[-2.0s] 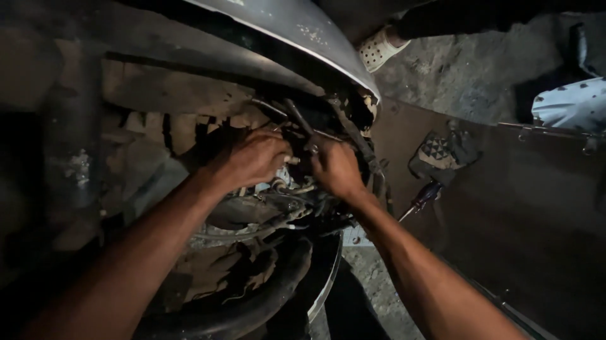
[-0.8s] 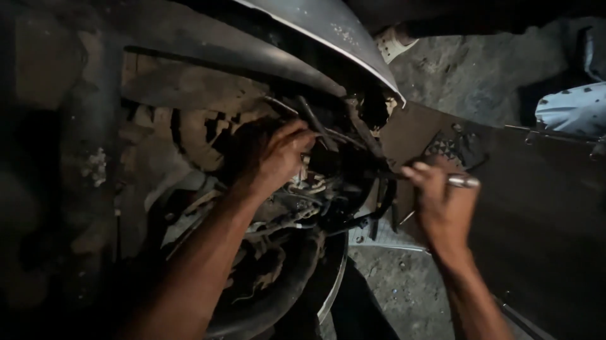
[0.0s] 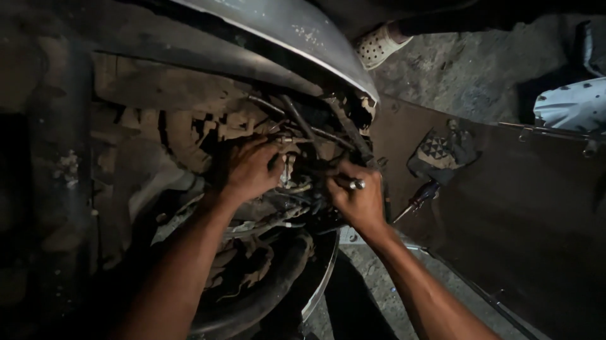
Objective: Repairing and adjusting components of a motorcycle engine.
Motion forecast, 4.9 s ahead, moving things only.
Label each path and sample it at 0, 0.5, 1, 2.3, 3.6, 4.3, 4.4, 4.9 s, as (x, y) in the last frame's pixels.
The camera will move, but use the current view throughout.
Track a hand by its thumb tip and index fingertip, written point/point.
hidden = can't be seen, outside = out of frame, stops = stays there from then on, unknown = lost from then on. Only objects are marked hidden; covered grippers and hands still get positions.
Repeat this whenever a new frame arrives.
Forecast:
metal wrench: (333, 177) (334, 192) (333, 184) (332, 149) (327, 139) (327, 186) (328, 187) (332, 140)
right hand: (332, 178)/(341, 180) (333, 189)/(341, 190) (331, 183)/(339, 181) (334, 146)/(340, 147) (332, 131)/(338, 132) (326, 185)/(333, 184) (326, 182)/(334, 183) (338, 132)/(341, 127)

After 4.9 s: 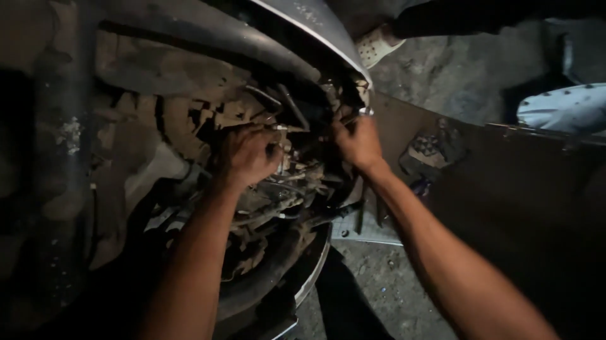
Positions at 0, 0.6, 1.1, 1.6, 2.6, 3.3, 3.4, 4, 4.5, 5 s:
metal wrench: (331, 130) (328, 178) (321, 171) (325, 165) (330, 139) (320, 159) (326, 126) (322, 170) (325, 175) (333, 138)
left hand: (281, 148)/(276, 136) (275, 152)/(285, 148) (270, 160)/(269, 149) (269, 159)/(273, 146) (268, 158)/(267, 145) (269, 157)/(265, 144) (268, 157)/(273, 148) (270, 156)/(267, 146) stops
right hand: (337, 122)/(340, 118) (331, 178)/(332, 168) (322, 173)/(321, 164) (333, 166)/(321, 167) (332, 131)/(331, 132) (323, 161)/(329, 148) (322, 123)/(322, 131) (322, 166)/(319, 167) (327, 171)/(324, 170) (336, 132)/(332, 137)

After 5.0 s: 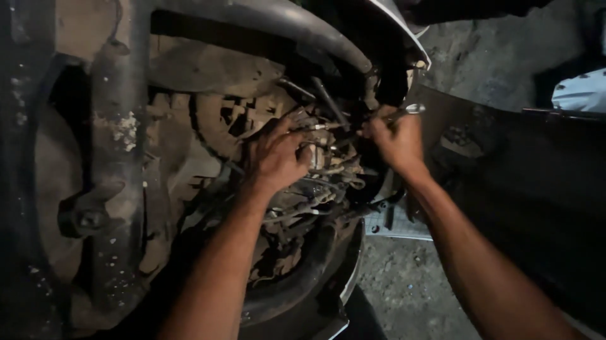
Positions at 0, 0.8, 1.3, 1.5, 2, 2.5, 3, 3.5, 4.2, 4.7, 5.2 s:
metal wrench: (375, 127) (364, 167) (371, 128) (375, 120) (364, 161) (374, 150) (369, 151) (367, 155) (368, 121) (369, 163) (365, 160)
right hand: (378, 121)/(373, 126) (362, 167)/(362, 164) (372, 117)/(367, 128) (378, 108)/(373, 119) (366, 159)/(365, 152) (378, 144)/(370, 146) (365, 150)/(366, 145) (371, 151)/(367, 147) (366, 114)/(367, 117) (367, 162)/(369, 157) (365, 159)/(364, 158)

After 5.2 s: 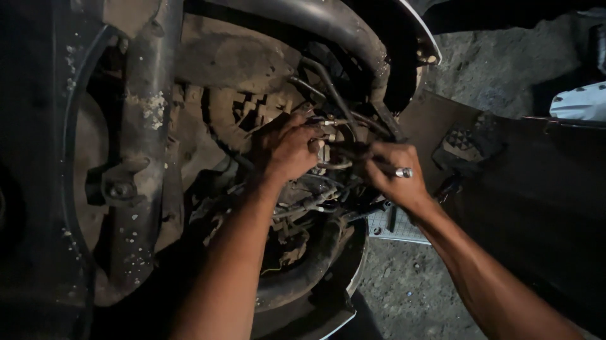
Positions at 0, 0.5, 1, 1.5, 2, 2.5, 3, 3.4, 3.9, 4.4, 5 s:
metal wrench: (371, 161) (374, 120) (372, 125) (374, 156) (370, 137) (372, 127) (371, 157) (375, 148) (358, 109) (370, 146) (370, 145)
right hand: (372, 159)/(370, 159) (371, 112)/(369, 117) (372, 120)/(381, 125) (372, 152)/(373, 148) (368, 137)/(367, 134) (371, 126)/(376, 124) (370, 154)/(370, 150) (369, 143)/(365, 142) (357, 96)/(360, 99) (368, 145)/(369, 140) (367, 143)/(367, 142)

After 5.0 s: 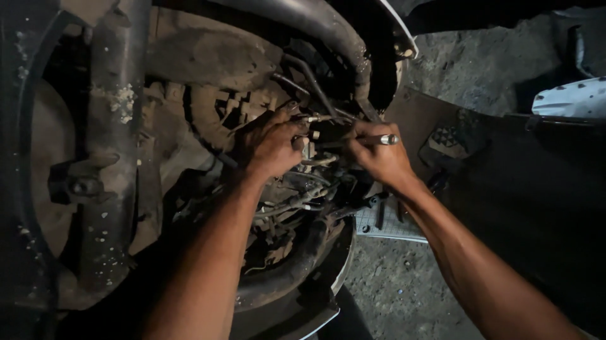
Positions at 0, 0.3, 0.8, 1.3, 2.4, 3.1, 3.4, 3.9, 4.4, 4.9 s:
metal wrench: (357, 143) (360, 131) (357, 112) (350, 108) (356, 143) (354, 130) (354, 130) (354, 125) (351, 118) (348, 115)
right hand: (354, 140)/(354, 140) (355, 127)/(353, 130) (352, 109)/(347, 113) (355, 107)/(351, 100) (352, 136)/(353, 136) (351, 120)/(349, 117) (349, 119)/(346, 122) (350, 113)/(346, 113) stops

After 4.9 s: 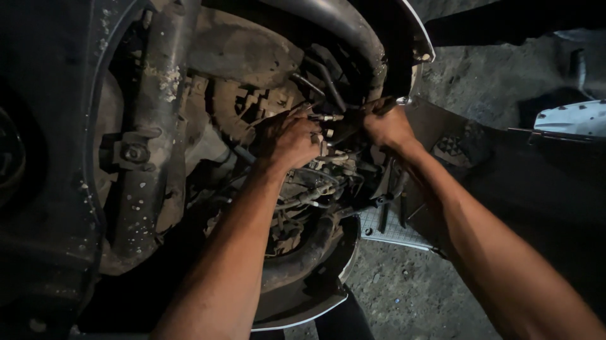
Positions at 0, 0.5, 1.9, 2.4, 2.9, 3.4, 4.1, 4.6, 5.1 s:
metal wrench: (367, 120) (394, 106) (354, 177) (353, 184) (356, 152) (352, 202) (351, 198) (355, 193) (357, 185)
right hand: (368, 118)/(367, 116) (387, 108)/(380, 105) (349, 176)/(352, 178) (349, 178)/(350, 178) (352, 152)/(352, 149) (357, 208)/(350, 203) (354, 201)/(349, 198) (356, 193)/(351, 189) (361, 183)/(357, 188)

